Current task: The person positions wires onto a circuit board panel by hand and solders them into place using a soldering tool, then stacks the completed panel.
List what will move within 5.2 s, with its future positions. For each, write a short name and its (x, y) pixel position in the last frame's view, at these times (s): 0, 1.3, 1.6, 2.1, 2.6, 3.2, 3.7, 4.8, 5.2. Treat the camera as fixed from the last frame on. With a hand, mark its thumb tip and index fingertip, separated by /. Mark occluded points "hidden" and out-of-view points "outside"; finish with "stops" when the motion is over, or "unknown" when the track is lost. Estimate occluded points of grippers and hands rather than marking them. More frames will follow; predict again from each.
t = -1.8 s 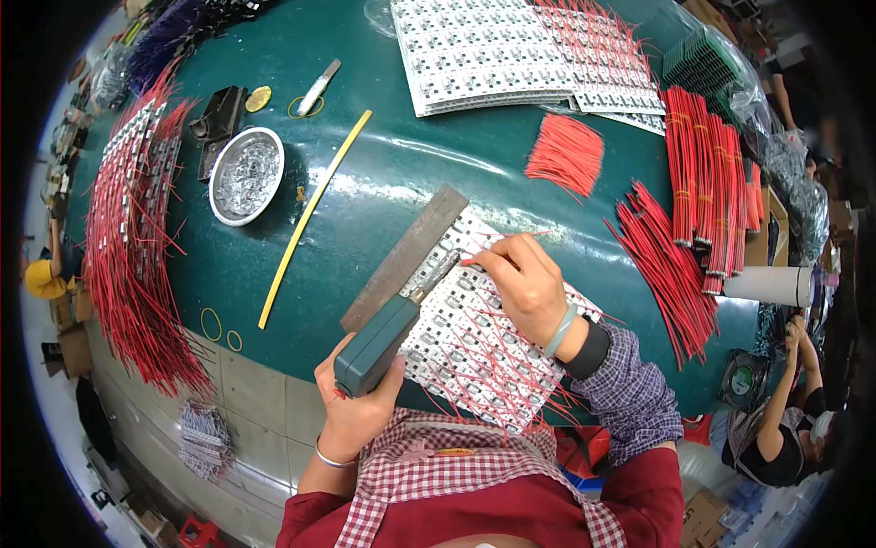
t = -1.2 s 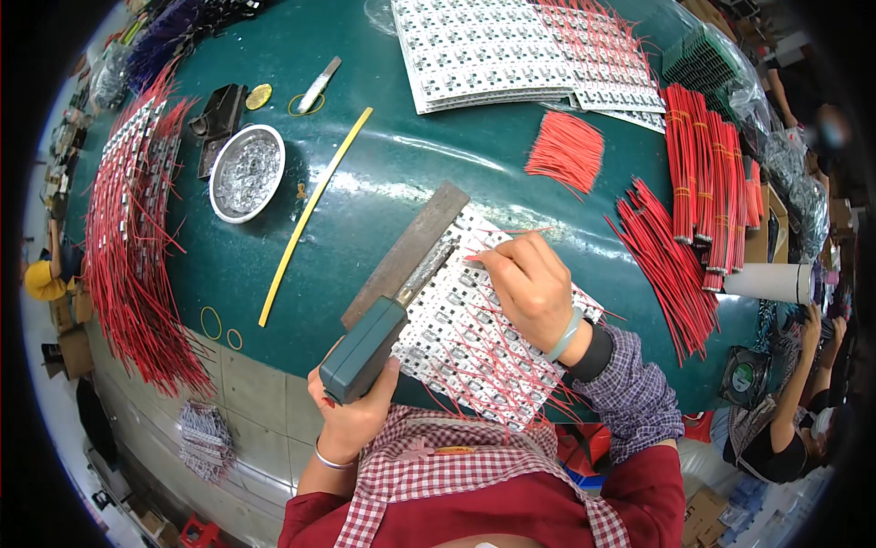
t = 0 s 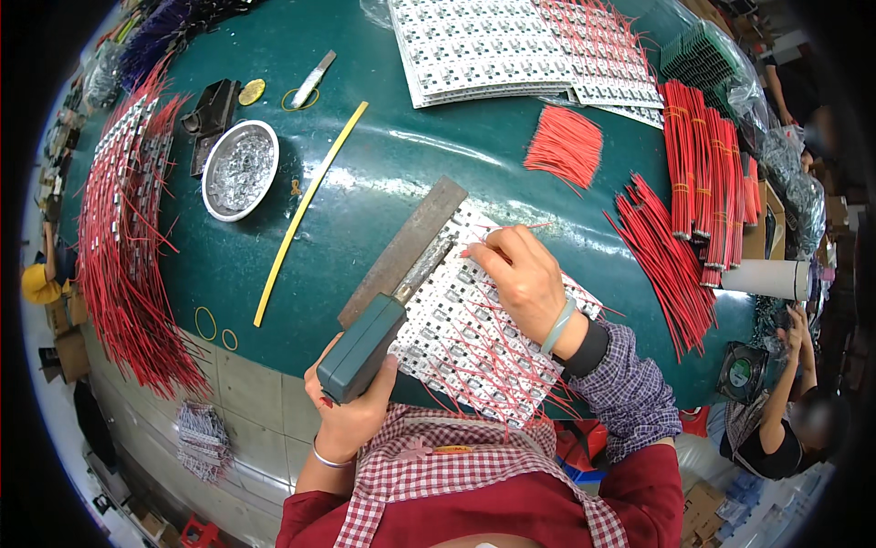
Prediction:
dark green soldering gun: (365, 341) (375, 341) (367, 344) (376, 341) (360, 347) (358, 355) (367, 356) (358, 362) (364, 363)
small bunch of short red wires: (468, 253) (464, 257) (462, 258) (463, 259) (462, 259) (459, 268) (457, 268) (454, 278) (453, 276)
left hand: (388, 361)/(377, 346) (389, 358)/(380, 349) (386, 360)/(377, 352) (387, 359)/(381, 351) (381, 364)/(373, 353) (379, 370)/(367, 358) (381, 374)/(373, 364) stops
right hand: (486, 266)/(477, 251) (475, 274)/(467, 263) (473, 271)/(467, 265) (472, 272)/(467, 266) (473, 273)/(468, 265) (478, 278)/(470, 269) (476, 280)/(470, 270) (468, 291)/(465, 283) (468, 294)/(460, 280)

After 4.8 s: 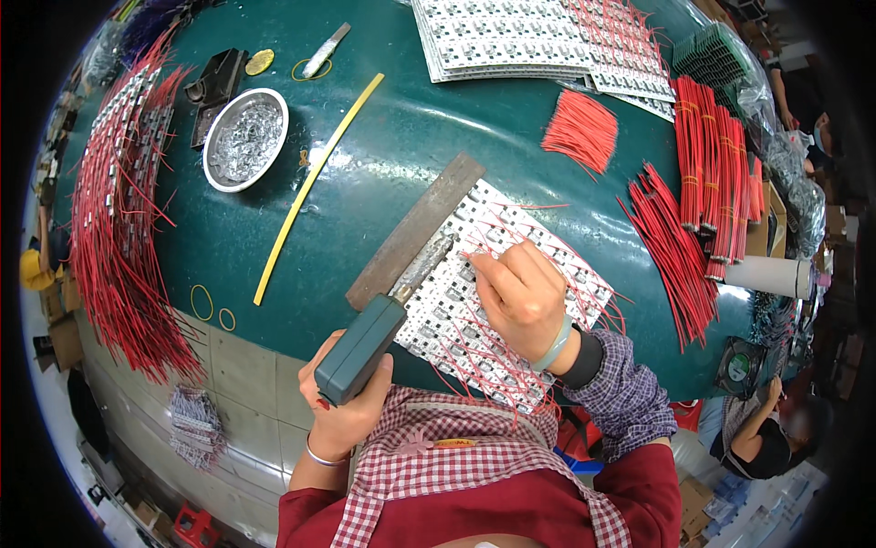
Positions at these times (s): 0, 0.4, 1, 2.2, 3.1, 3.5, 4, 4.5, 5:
dark green soldering gun: (365, 342) (372, 344) (364, 348) (360, 349) (364, 355) (352, 361) (356, 361) (361, 361) (363, 360)
small bunch of short red wires: (469, 256) (468, 255) (468, 256) (468, 254) (461, 263) (463, 262) (464, 270) (459, 273) (457, 275)
left hand: (383, 363)/(374, 347) (387, 362)/(379, 349) (383, 364)/(377, 354) (386, 365)/(371, 348) (381, 373)/(374, 362) (378, 376)/(367, 364) stops
right hand: (482, 271)/(481, 262) (482, 274)/(475, 259) (482, 273)/(476, 262) (483, 273)/(478, 265) (482, 276)/(472, 267) (483, 278)/(475, 268) (475, 287)/(470, 278) (470, 284)/(467, 281) (468, 286)/(466, 282)

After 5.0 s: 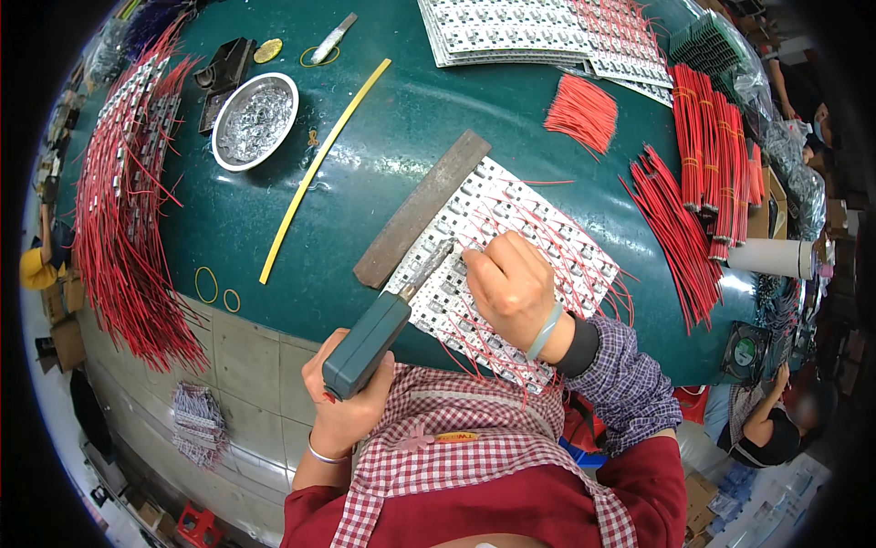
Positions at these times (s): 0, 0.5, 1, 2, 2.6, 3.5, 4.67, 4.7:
dark green soldering gun: (370, 340) (360, 342) (353, 338) (335, 331) (339, 337) (357, 348) (328, 346) (327, 345)
left hand: (385, 358)/(377, 348) (383, 360)/(372, 347) (380, 352)/(365, 339) (366, 354)/(339, 338) (374, 355)/(356, 339) (376, 365)/(368, 350) (362, 361)/(343, 333) (359, 360)/(338, 330)
right hand: (474, 263)/(473, 259) (473, 264)/(471, 259) (516, 216)/(518, 214) (493, 219)/(492, 209) (480, 263)/(482, 257) (469, 266)/(468, 261) (515, 238)/(505, 227) (528, 224)/(518, 212)

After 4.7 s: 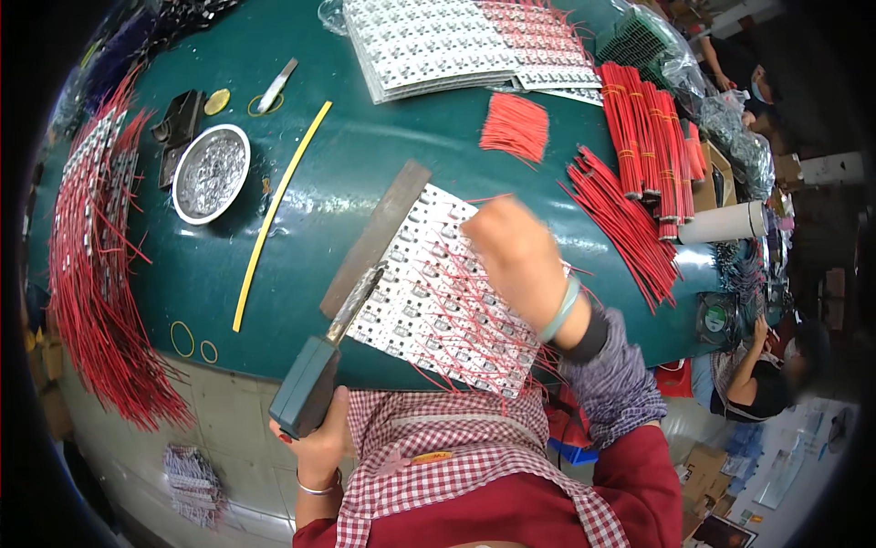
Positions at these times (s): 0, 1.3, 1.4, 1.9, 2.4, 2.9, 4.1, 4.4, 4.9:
dark green soldering gun: (308, 381) (321, 388) (325, 388) (338, 385) (328, 394) (323, 398) (324, 408) (326, 407) (333, 405)
left hand: (340, 392)/(316, 366) (347, 397)/(332, 380) (349, 400)/(334, 383) (352, 397)/(345, 389) (346, 402)/(339, 389) (343, 405)/(332, 389) (346, 416)/(334, 399) (347, 416)/(335, 400) (349, 416)/(340, 406)
right hand: (480, 241)/(469, 231) (429, 307)/(423, 297) (427, 305)/(421, 297) (427, 304)/(423, 295) (426, 301)/(421, 293) (427, 312)/(421, 302) (431, 312)/(420, 299) (423, 315)/(415, 308) (420, 316)/(412, 311)

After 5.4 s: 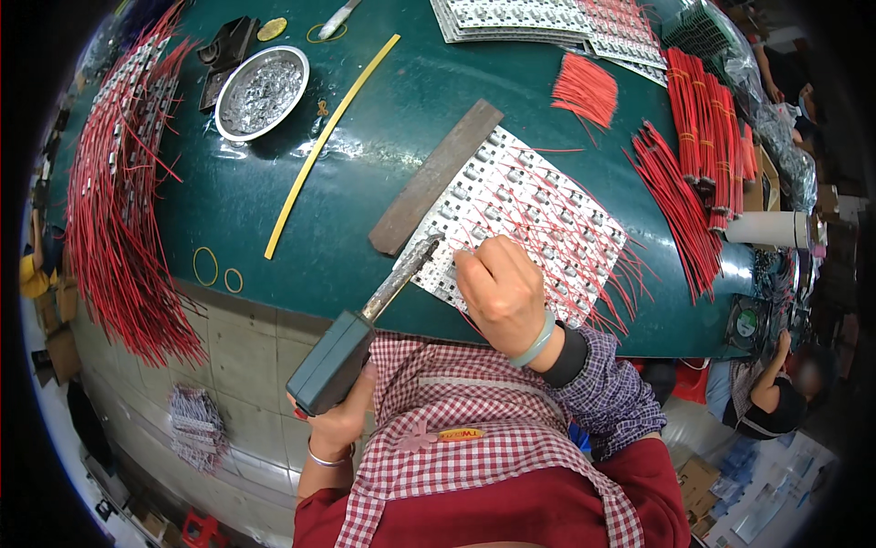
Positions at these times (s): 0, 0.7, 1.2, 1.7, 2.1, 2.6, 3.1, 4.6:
dark green soldering gun: (335, 356) (328, 339) (324, 339) (331, 353) (336, 366) (355, 368) stops
small bunch of short red wires: hidden hidden (567, 101) (538, 145) (450, 261) (452, 265) (452, 264) (444, 272)
left hand: (367, 370)/(350, 351) (361, 352)/(343, 325) (354, 351)/(334, 325) (366, 368)/(344, 337) (370, 376)/(355, 358) (375, 379)/(366, 368) stops
right hand: (466, 267)/(462, 258) (564, 153)/(565, 146) (569, 111)/(570, 105) (561, 156)/(554, 142) (472, 276)/(464, 264) (474, 279)/(466, 267) (473, 277)/(467, 265) (459, 294)/(449, 280)

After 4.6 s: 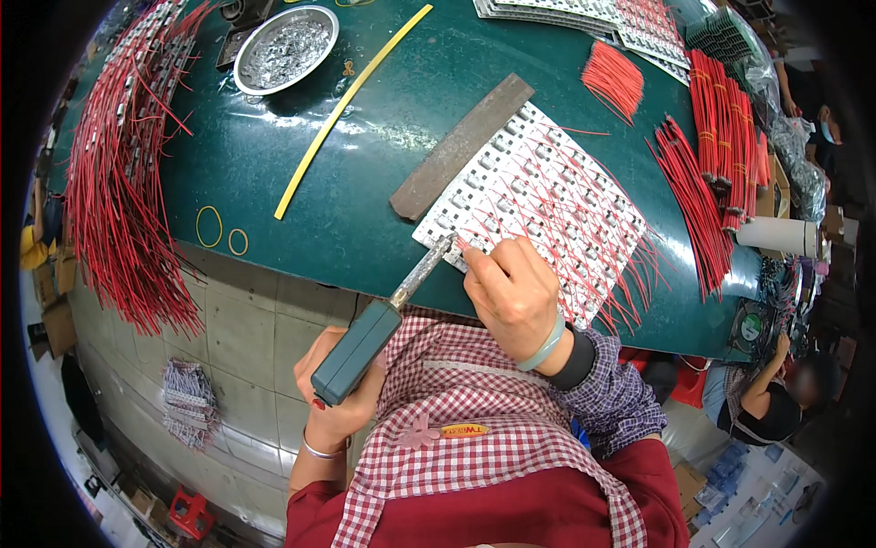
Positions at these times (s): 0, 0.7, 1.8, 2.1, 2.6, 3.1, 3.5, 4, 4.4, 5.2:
dark green soldering gun: (360, 347) (356, 347) (360, 345) (352, 348) (348, 349) (343, 355) (351, 356) (342, 365) (342, 364) (354, 362)
small bunch of short red wires: (464, 245) (467, 247) (466, 248) (466, 247) (472, 251) (469, 257) (458, 253) (460, 256) (461, 259) (453, 264)
left hand: (376, 355)/(368, 343) (372, 359)/(367, 340) (374, 354)/(369, 341) (372, 359)/(366, 344) (369, 359)/(361, 342) (365, 363)/(355, 345) (367, 363)/(359, 351) (365, 369)/(358, 356) (362, 370)/(355, 353) (364, 374)/(360, 359)
right hand: (477, 270)/(470, 252) (481, 260)/(473, 249) (477, 266)/(472, 250) (477, 266)/(472, 250) (490, 269)/(487, 257) (490, 273)/(484, 262) (479, 269)/(473, 256) unknown

